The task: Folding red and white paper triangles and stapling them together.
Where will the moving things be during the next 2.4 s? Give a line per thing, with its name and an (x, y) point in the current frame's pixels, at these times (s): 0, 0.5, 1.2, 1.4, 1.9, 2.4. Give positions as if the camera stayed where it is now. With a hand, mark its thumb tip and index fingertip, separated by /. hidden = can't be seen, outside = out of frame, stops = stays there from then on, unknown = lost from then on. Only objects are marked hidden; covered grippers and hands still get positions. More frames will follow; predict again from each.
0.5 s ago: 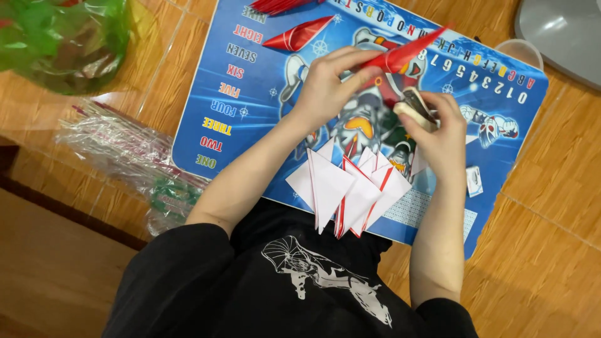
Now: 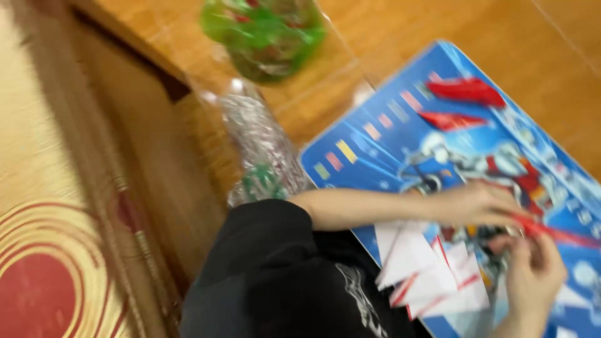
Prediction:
red folded paper piece: (550, 232) (553, 226) (562, 203) (564, 197) (571, 180) (536, 144)
red folded paper piece: (453, 121) (453, 121) (453, 121) (453, 121) (491, 137) (520, 147)
cream and metal stapler: (513, 235) (526, 235) (547, 237) stops
left hand: (511, 228)/(529, 219) (503, 229)/(523, 220) (398, 104)/(407, 69) (456, 129)/(477, 94) (450, 145)/(462, 125) (484, 155)/(501, 136)
right hand: (519, 238)/(515, 233) (530, 231)/(527, 230) unknown

